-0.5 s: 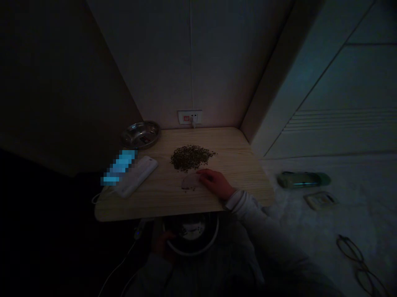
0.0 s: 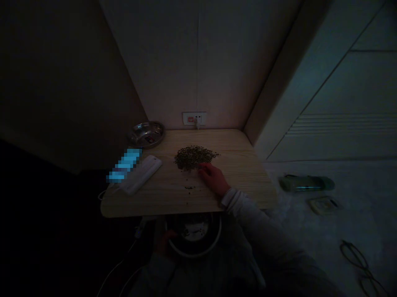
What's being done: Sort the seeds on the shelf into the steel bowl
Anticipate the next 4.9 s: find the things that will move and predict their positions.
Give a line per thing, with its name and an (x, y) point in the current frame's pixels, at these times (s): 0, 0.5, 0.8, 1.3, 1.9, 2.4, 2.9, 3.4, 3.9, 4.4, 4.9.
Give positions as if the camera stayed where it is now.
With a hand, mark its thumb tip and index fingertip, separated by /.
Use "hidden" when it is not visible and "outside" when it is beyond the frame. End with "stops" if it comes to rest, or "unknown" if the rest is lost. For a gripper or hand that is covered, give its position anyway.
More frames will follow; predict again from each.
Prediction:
clear plastic scraper: (193, 172) (188, 179) (187, 188) (200, 185) (203, 210) (196, 195) stops
small bunch of seeds: (189, 189) (189, 189) (189, 197) (189, 201) stops
right hand: (200, 171)/(197, 167) (197, 179)/(193, 175) (196, 185)/(192, 181) (210, 186)/(206, 181) (216, 210)/(211, 201) (208, 193)/(203, 189) (207, 195)/(202, 191) stops

